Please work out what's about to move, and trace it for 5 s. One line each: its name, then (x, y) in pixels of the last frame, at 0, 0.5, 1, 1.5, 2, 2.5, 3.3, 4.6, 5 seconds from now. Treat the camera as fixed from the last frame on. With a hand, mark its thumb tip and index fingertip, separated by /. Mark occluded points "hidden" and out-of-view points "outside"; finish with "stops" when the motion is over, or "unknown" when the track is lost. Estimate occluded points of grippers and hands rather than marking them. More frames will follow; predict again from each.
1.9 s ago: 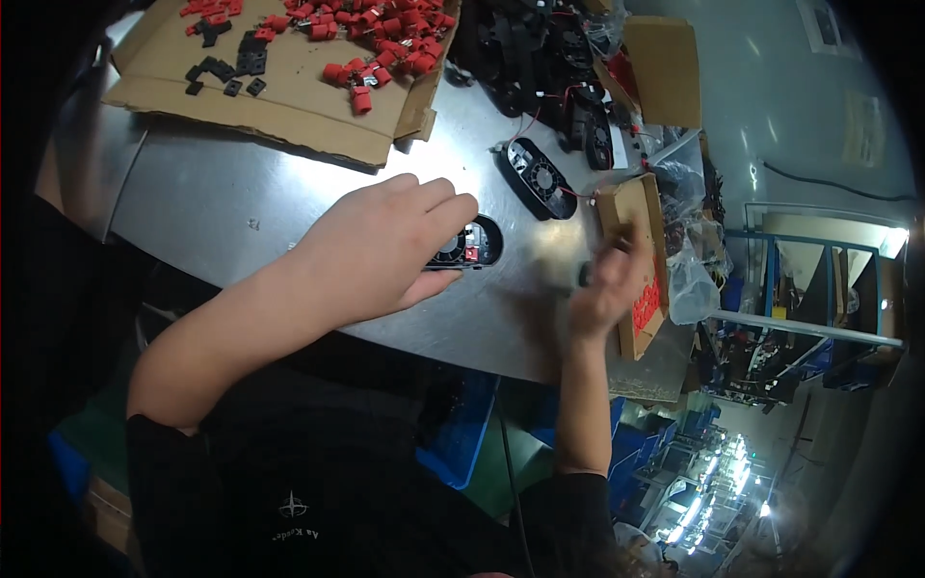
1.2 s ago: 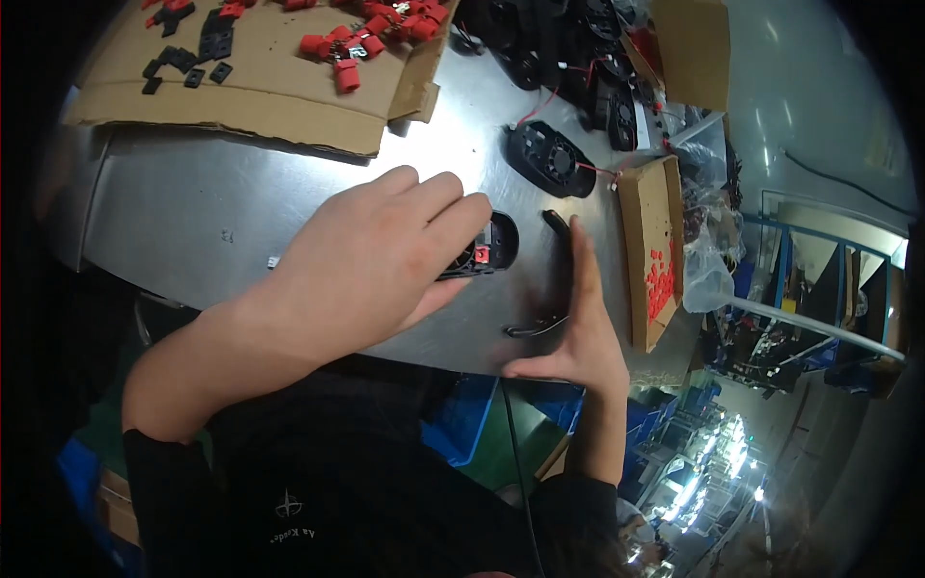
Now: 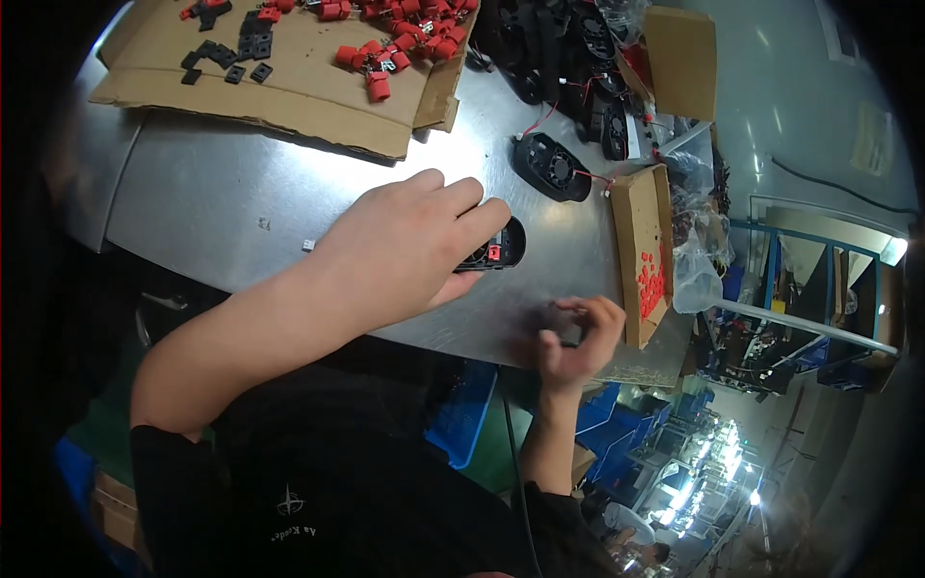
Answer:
black oval fan housing: (474, 246) (478, 247) (476, 244) (478, 247) (486, 253) (492, 255) (478, 267) (498, 258) (490, 252)
black-handled cutting pliers: (564, 321) (566, 285) (547, 302) (591, 267) (568, 273) (565, 261) (602, 235) (596, 273) (599, 284)
left hand: (459, 275)/(487, 217) (476, 277)/(493, 215) (473, 274)/(491, 213) (477, 274)/(487, 216) (465, 276)/(499, 210) (465, 276)/(493, 218) (457, 291)/(488, 232) (464, 272)/(514, 214) (464, 276)/(503, 209)
right hand: (536, 327)/(582, 297) (573, 263)/(605, 215) (520, 321)/(564, 261) (741, 343)/(708, 215) (693, 398)/(676, 212) (708, 340)/(613, 186) (703, 228)/(633, 243) (715, 339)/(641, 241) (692, 376)/(654, 268)

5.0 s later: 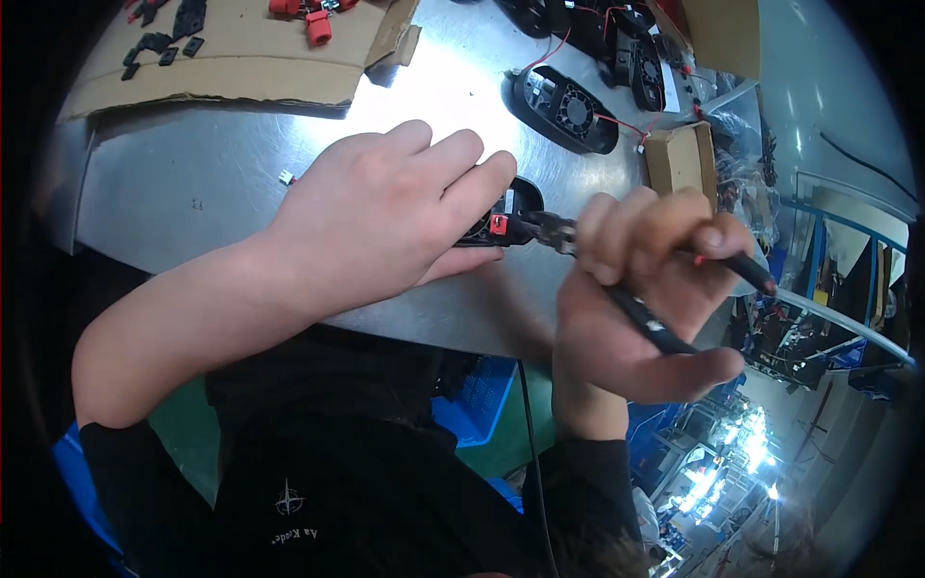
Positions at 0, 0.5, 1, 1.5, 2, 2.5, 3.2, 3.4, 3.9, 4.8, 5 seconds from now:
black oval fan housing: (484, 217) (491, 222) (493, 228) (489, 227) (487, 230) (492, 231) (488, 229) (487, 228) (485, 226) (501, 233) (489, 235)
black-handled cutting pliers: (622, 267) (620, 262) (613, 260) (641, 278) (632, 287) (605, 295) (588, 332) (612, 303) (665, 262) (615, 306) (610, 263)
left hand: (455, 247)/(499, 162) (456, 249)/(508, 167) (457, 253)/(509, 174) (469, 253)/(509, 182) (453, 255)/(521, 179) (448, 256)/(517, 173) (465, 243)/(487, 192) (478, 253)/(497, 201) (474, 256)/(510, 183) (450, 258)/(520, 183) (455, 261)/(498, 187)
right hand: (739, 421)/(705, 250) (763, 402)/(708, 212) (771, 388)/(674, 217) (774, 428)/(709, 203) (756, 448)/(732, 214) (718, 485)/(695, 248) (672, 490)/(487, 317) (677, 439)/(488, 349) (820, 350)/(743, 114) (709, 483)/(681, 216) (778, 334)/(652, 116)

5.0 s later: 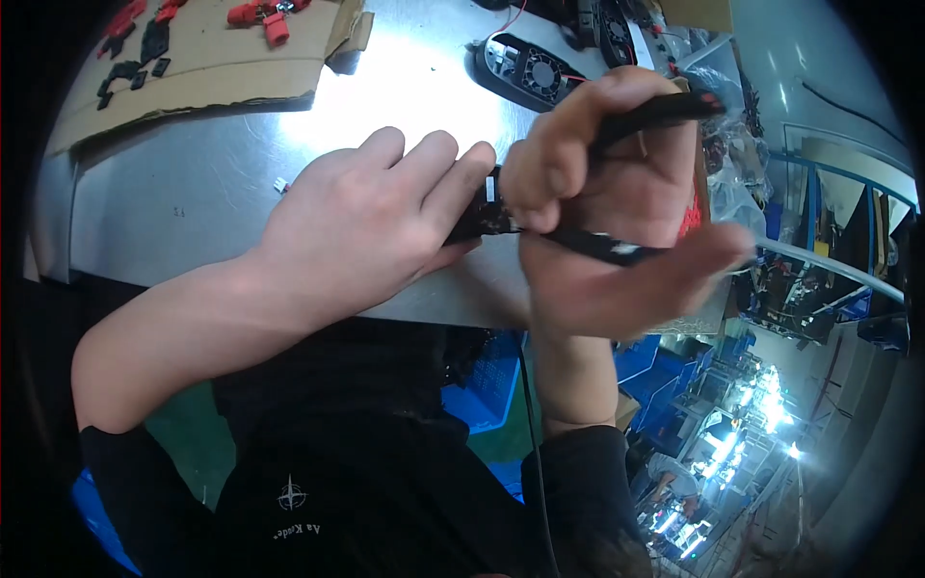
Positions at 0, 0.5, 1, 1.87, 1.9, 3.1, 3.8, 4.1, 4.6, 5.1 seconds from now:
black oval fan housing: (470, 207) (445, 213) (440, 219) hidden hidden hidden hidden hidden hidden hidden
black-handled cutting pliers: (585, 205) (600, 221) (601, 221) (633, 160) (619, 149) (543, 144) stops
black oval fan housing: hidden hidden hidden hidden hidden (245, 256) (382, 131) (398, 140) (398, 150) (388, 159)
red push switch with metal terminals: hidden hidden hidden hidden hidden (272, 10) (434, 159) (448, 169) (414, 155) (411, 175)
left hand: (437, 235)/(468, 154) (421, 246)/(461, 189) (419, 248)/(465, 190) unknown
right hand: (779, 258)/(609, 55) (783, 319)/(643, 98) (784, 333)/(574, 138) (725, 162)/(623, 74) (720, 157)/(618, 68) (293, 30)/(326, 25) (423, 175)/(417, 140) (437, 188)/(427, 149) (436, 190)/(436, 162) (429, 194)/(430, 146)

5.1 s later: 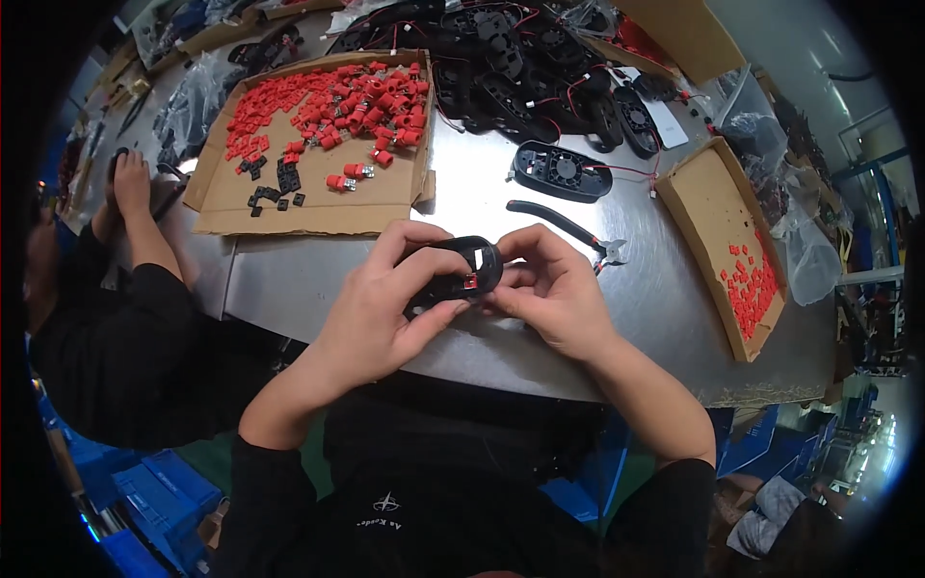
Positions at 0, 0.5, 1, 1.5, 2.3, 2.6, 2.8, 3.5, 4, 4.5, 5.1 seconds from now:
black oval fan housing: (455, 273) (440, 288) (446, 288) (471, 291) (456, 286) (450, 290) (449, 293) (452, 292) (450, 291) (455, 291) (462, 297)
red push switch with metal terminals: (471, 283) (455, 300) (467, 302) (468, 299) (470, 295) (465, 300) (464, 303) hidden hidden hidden hidden
small red square clip: hidden hidden hidden hidden (427, 161) (529, 251) (532, 255) (471, 305) (474, 305) (478, 305) (484, 310)
left hand: (455, 306)/(458, 266) (438, 321)/(445, 288) (450, 318)/(459, 260) (472, 319)/(473, 257) (462, 320)/(465, 256) (453, 324)/(461, 261) (450, 323)/(461, 259) (453, 326)/(461, 260) (454, 325)/(458, 258) (451, 325)/(458, 260) (461, 331)/(466, 267)
right hand: (488, 295)/(487, 262) (484, 310)/(491, 254) (492, 320)/(499, 282) (310, 144)/(299, 133) (430, 167)/(414, 145) (549, 262)/(535, 236) (554, 260)/(545, 236) (488, 317)/(477, 300) (491, 318)/(481, 302) (498, 314)/(481, 301) (499, 335)/(490, 305)

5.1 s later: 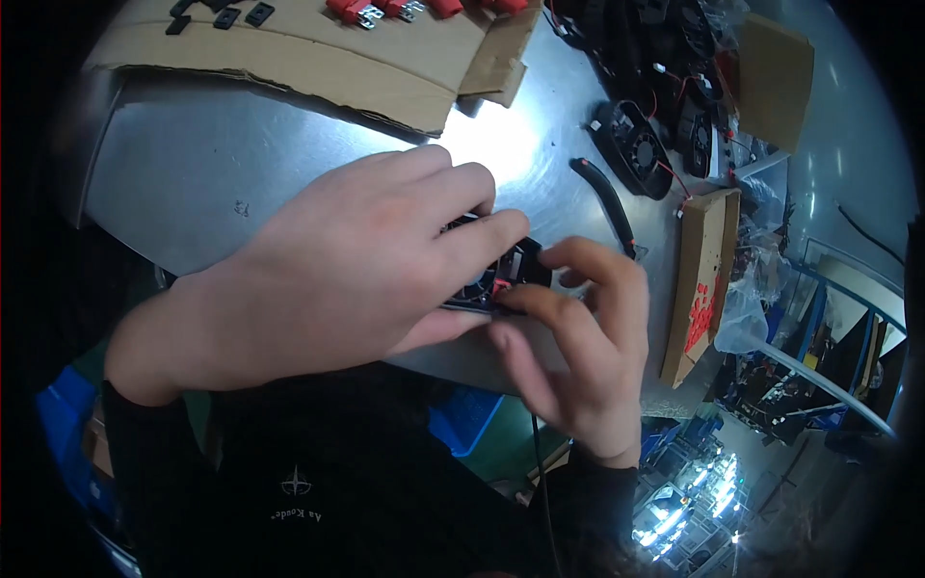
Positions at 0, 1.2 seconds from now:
black-handled cutting pliers: (614, 217) (590, 349)
left hand: (460, 309)/(512, 231) (476, 297)/(521, 224)
right hand: (512, 328)/(515, 288) (749, 514)/(780, 230)

